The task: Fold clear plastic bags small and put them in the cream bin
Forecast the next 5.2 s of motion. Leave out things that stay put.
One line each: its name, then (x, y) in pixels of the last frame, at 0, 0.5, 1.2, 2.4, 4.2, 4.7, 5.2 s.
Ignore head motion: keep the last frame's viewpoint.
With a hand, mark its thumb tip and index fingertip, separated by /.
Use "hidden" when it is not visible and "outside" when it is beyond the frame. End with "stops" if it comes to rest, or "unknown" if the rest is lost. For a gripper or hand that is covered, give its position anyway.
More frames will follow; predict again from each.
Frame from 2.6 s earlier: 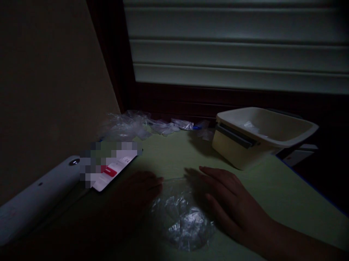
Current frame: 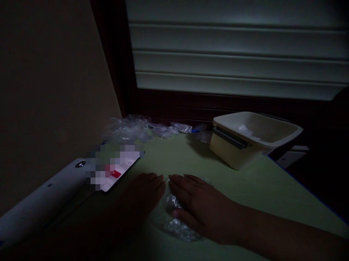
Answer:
clear plastic bag: (176, 210) (181, 211) (185, 210) (188, 212) (192, 216) (192, 217) (188, 217)
left hand: (156, 191)/(166, 187) (153, 190)/(165, 186) (154, 188)/(167, 179) unknown
right hand: (173, 213)/(168, 186) (182, 206)/(174, 188) (207, 188)/(198, 187) (208, 191)/(200, 176) (219, 205)/(208, 206) (226, 227)/(203, 222) (211, 247)/(188, 214)

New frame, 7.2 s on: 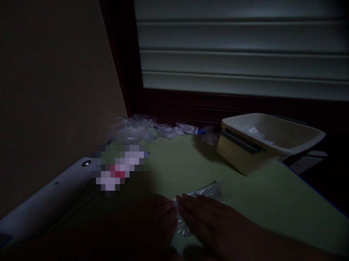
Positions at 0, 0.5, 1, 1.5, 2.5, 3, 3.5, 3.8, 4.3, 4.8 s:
clear plastic bag: (188, 207) (196, 210) (199, 210) (201, 215) (205, 223) (207, 225) (207, 223) (198, 225) (196, 224) (205, 222)
left hand: (184, 254)/(176, 225) (179, 255)/(178, 223) (182, 223)/(176, 219) (176, 206)/(183, 200) (181, 215)/(186, 207) (182, 219)/(184, 222) (184, 229)/(191, 225) (185, 224)/(187, 227) (183, 252)/(197, 225) (183, 252)/(197, 230)
right hand: outside/(175, 212) (226, 238)/(208, 196) (230, 208)/(214, 201) (224, 213)/(214, 194) (237, 219)/(245, 231) (237, 224)/(219, 227) (244, 229)/(217, 216) (226, 251)/(201, 236) (216, 243)/(195, 225) (231, 250)/(216, 214)

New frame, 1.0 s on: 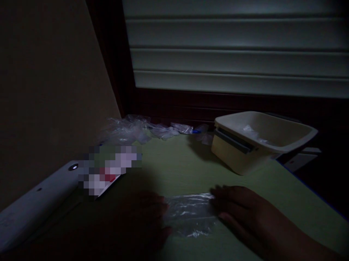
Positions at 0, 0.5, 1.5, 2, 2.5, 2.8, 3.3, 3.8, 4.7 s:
clear plastic bag: (189, 214) (192, 218) (194, 228) (197, 230) (196, 228) (187, 230) (186, 229) (196, 226) (191, 207)
left hand: (170, 229)/(166, 224) (166, 210)/(174, 204) (170, 220)/(176, 211) (170, 225)/(173, 227) (172, 235)/(180, 230) (174, 230)/(177, 232) (171, 260)/(187, 231) (171, 260)/(187, 235) unknown
right hand: (221, 211)/(206, 203) (216, 216)/(206, 196) (227, 223)/(234, 236) (228, 228)/(209, 232) (234, 234)/(206, 220) (215, 258)/(190, 242) (206, 249)/(186, 229) (222, 256)/(208, 217) outside/(194, 222)

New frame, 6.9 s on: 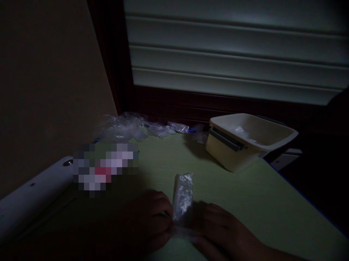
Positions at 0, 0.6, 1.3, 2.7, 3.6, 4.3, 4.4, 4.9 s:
clear plastic bag: (183, 206) (182, 206) (182, 205) (180, 208) (177, 217) (174, 219) stops
left hand: (173, 228)/(171, 234) (172, 217)/(168, 229) (172, 216)/(175, 220) (169, 218)/(176, 223) (164, 211)/(173, 216) (163, 207)/(165, 216) (163, 207)/(166, 217) unknown
right hand: (192, 239)/(183, 240) (197, 231)/(185, 208) (190, 235)/(181, 230) (195, 231)/(182, 228) (192, 243)/(182, 231) (193, 249)/(182, 238) (192, 248)/(181, 233) (191, 246)/(178, 232)

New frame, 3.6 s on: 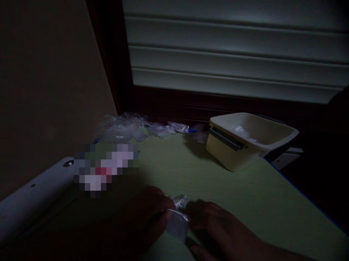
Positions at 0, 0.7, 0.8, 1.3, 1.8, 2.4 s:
left hand: (164, 211)/(174, 216) (164, 207)/(166, 216) (163, 207)/(166, 217) unknown
right hand: (192, 243)/(182, 231) (193, 249)/(182, 238) (193, 248)/(182, 233) (191, 246)/(178, 232) (192, 241)/(182, 234) (193, 244)/(181, 230)

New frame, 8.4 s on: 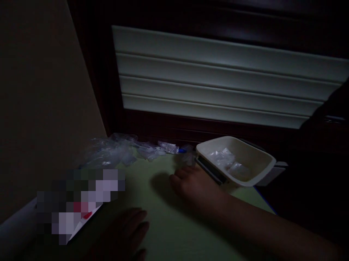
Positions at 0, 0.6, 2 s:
left hand: (137, 241)/(150, 226) (142, 249)/(143, 234) (144, 250)/(144, 222)
right hand: (176, 184)/(175, 186) (155, 203)/(155, 197) (123, 164)/(122, 157)

